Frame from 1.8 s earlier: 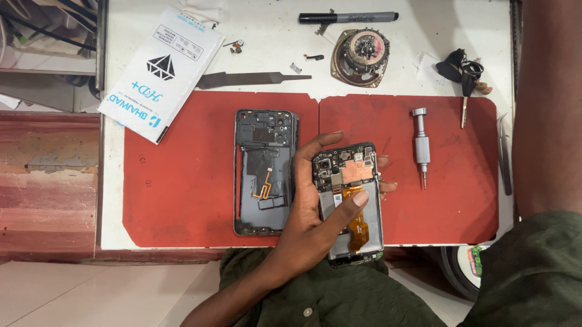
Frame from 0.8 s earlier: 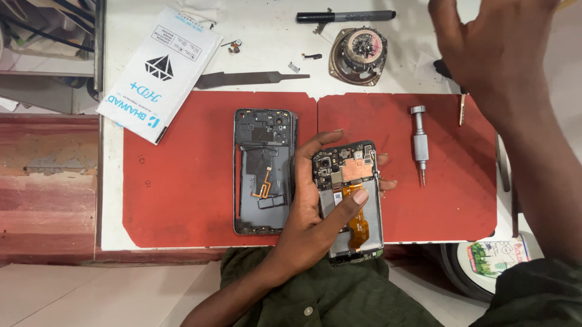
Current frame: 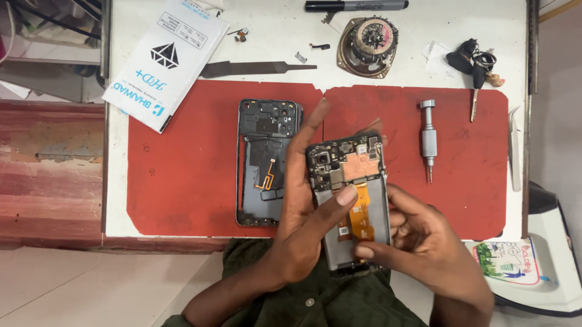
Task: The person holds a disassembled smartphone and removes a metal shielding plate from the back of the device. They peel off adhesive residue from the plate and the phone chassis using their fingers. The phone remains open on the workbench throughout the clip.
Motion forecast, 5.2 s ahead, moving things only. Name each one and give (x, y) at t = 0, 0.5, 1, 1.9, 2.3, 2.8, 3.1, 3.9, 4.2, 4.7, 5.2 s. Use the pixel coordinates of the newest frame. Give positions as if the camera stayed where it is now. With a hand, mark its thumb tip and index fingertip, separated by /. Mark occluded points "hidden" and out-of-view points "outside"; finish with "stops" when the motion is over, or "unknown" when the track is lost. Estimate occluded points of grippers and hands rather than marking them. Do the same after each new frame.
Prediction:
phone chassis with circuit board and orange flex cable: (350, 203) (337, 196) (337, 203) (359, 217) (358, 212) (353, 218) (352, 215) (356, 213) (349, 212) (329, 186) (331, 180)
left hand: (353, 191)/(320, 107) (347, 192)/(300, 107) (333, 173)/(304, 110) (345, 172)/(352, 122) (331, 161)/(354, 162) (328, 165)/(339, 176) (338, 170)/(343, 163) (346, 195)/(341, 136) (345, 182)/(346, 134) (322, 149)/(317, 103) (338, 175)/(308, 96)
right hand: (364, 246)/(360, 187) (354, 229)/(344, 195) (361, 220)/(348, 209) (390, 181)/(363, 177) (389, 190)/(372, 192) (376, 199)/(364, 194) (380, 189)/(365, 189) (423, 171)/(368, 169) (418, 176)/(364, 169) (352, 212)/(347, 162) (349, 206)/(349, 157)

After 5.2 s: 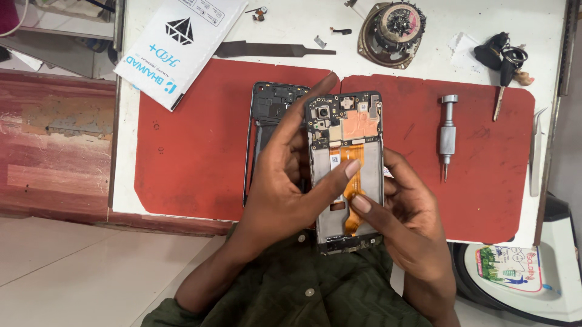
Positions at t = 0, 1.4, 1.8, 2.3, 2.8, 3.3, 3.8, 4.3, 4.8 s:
phone chassis with circuit board and orange flex cable: (346, 173) (212, 169) (164, 162) (155, 160) (161, 162) (181, 165) (196, 171) (230, 187) (280, 185)
white phone battery with yellow edges: (387, 173) (387, 173) (361, 185) (358, 180) (356, 162) (337, 176) (330, 177) stops
small flat black scraper blade: (233, 48) (233, 48) (233, 48) (233, 48) (233, 48) (233, 48) (233, 48) (229, 56) (330, 25)
silver precision screwdriver: (447, 138) (447, 138) (436, 134) (402, 132) (386, 133) stops
left hand: (355, 168)/(328, 82) (193, 191)/(165, 69) (143, 189)/(104, 93) (122, 176)/(98, 94) (129, 175)/(110, 95) (154, 170)/(137, 85) (170, 182)/(173, 107) (184, 192)/(235, 95) (284, 208)/(280, 84)
right hand: (362, 201)/(364, 150) (406, 174)/(426, 135) (346, 219)/(394, 157) (360, 182)/(390, 125) (366, 159)/(400, 103) (347, 160)/(366, 122) (279, 93)/(277, 71) (273, 64)/(250, 52) (346, 25)/(353, 20)

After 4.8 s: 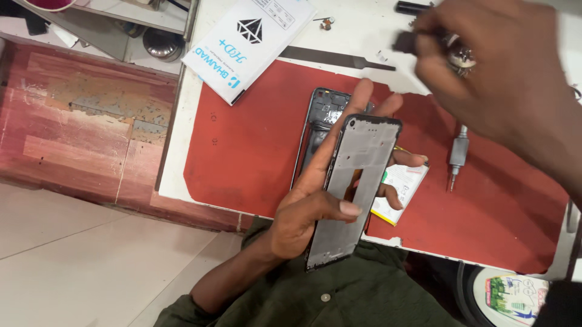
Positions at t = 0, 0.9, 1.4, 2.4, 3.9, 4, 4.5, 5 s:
phone chassis with circuit board and orange flex cable: (353, 189) (409, 207) (410, 221) (414, 196) (415, 198) stops
small flat black scraper blade: (406, 43) (530, 172) (494, 162) (386, 185) (383, 190) (383, 189) hidden hidden
left hand: (361, 212)/(359, 93) (414, 203)/(400, 108) (380, 155)/(432, 124) (358, 148)/(393, 169) (380, 163)/(392, 184) (380, 162)/(392, 185) (383, 168)/(394, 183) (381, 167)/(391, 186)
right hand: (427, 46)/(432, 42) (444, 185)/(494, 185) (425, 182)/(470, 174) (397, 193)/(406, 179) (388, 198)/(398, 187) (387, 196)/(398, 184) (385, 202)/(394, 193) (387, 205)/(396, 192)

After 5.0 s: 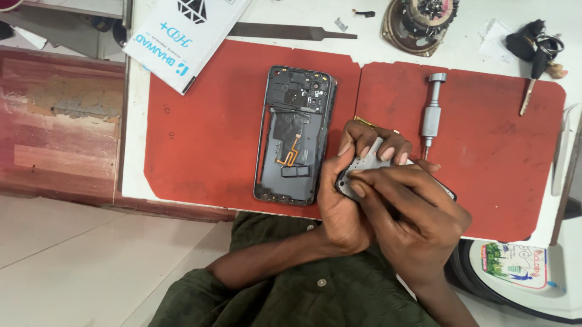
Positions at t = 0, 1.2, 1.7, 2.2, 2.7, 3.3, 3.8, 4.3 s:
phone chassis with circuit board and orange flex cable: (389, 178) (385, 177) (384, 180) (386, 178) (387, 178) (401, 213) (385, 207) (378, 207)
left hand: (349, 146)/(362, 165) (347, 148)/(361, 161) (346, 147)/(361, 164) (346, 148)/(360, 162) (346, 146)/(359, 161) (344, 160)/(393, 130) (349, 127)/(430, 111) (353, 126)/(431, 117)
right hand: (361, 185)/(368, 171) (354, 191)/(356, 177) (352, 188)/(361, 173) (351, 196)/(353, 182) (353, 189)/(358, 174) (419, 169)/(429, 154) (389, 154)/(406, 139) (381, 156)/(390, 138)

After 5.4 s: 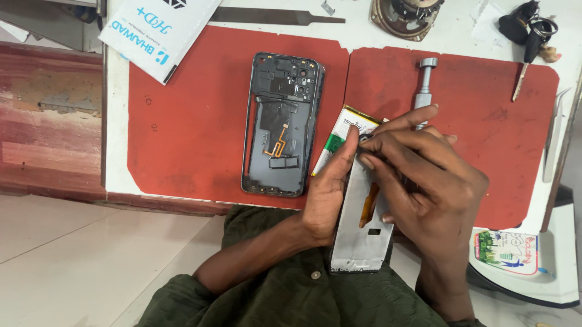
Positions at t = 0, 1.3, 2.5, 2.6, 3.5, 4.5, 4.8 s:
phone chassis with circuit board and orange flex cable: (368, 203) (365, 206) (370, 206) (368, 206) (365, 204) (377, 189) (374, 178)
small flat black scraper blade: (363, 148) hidden (380, 139) (376, 139) hidden hidden hidden
left hand: (346, 132)/(403, 139) (346, 123)/(416, 137) (351, 116)/(429, 129) (349, 118)/(427, 125) (352, 118)/(423, 130) (370, 108)/(427, 105) (358, 100)/(417, 89)
right hand: (369, 157)/(377, 137) (365, 175)/(373, 159) (390, 151)/(394, 126) (388, 148)/(394, 125) (362, 183)/(368, 164) (363, 197)/(368, 179) (354, 197)/(359, 182)

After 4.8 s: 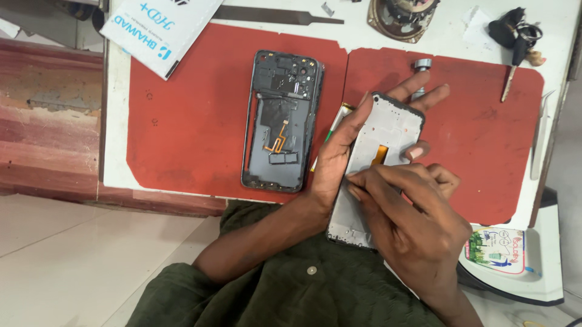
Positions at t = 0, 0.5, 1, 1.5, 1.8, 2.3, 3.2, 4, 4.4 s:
small flat black scraper blade: hidden hidden hidden hidden (367, 165) (359, 159) (358, 155) hidden hidden
left hand: (362, 94)/(417, 86) (358, 99)/(412, 100) (354, 94)/(408, 87) (362, 94)/(403, 78) (359, 90)/(415, 84) (358, 95)/(410, 87) (354, 92)/(408, 86) (356, 97)/(405, 90) (352, 96)/(404, 92)
right hand: (357, 189)/(363, 174) (353, 205)/(357, 190) (360, 188)/(363, 169) (358, 231)/(362, 209) (376, 174)/(383, 155) (368, 169)/(373, 150) (366, 165)/(374, 148) (355, 190)/(361, 175) (352, 196)/(360, 182)

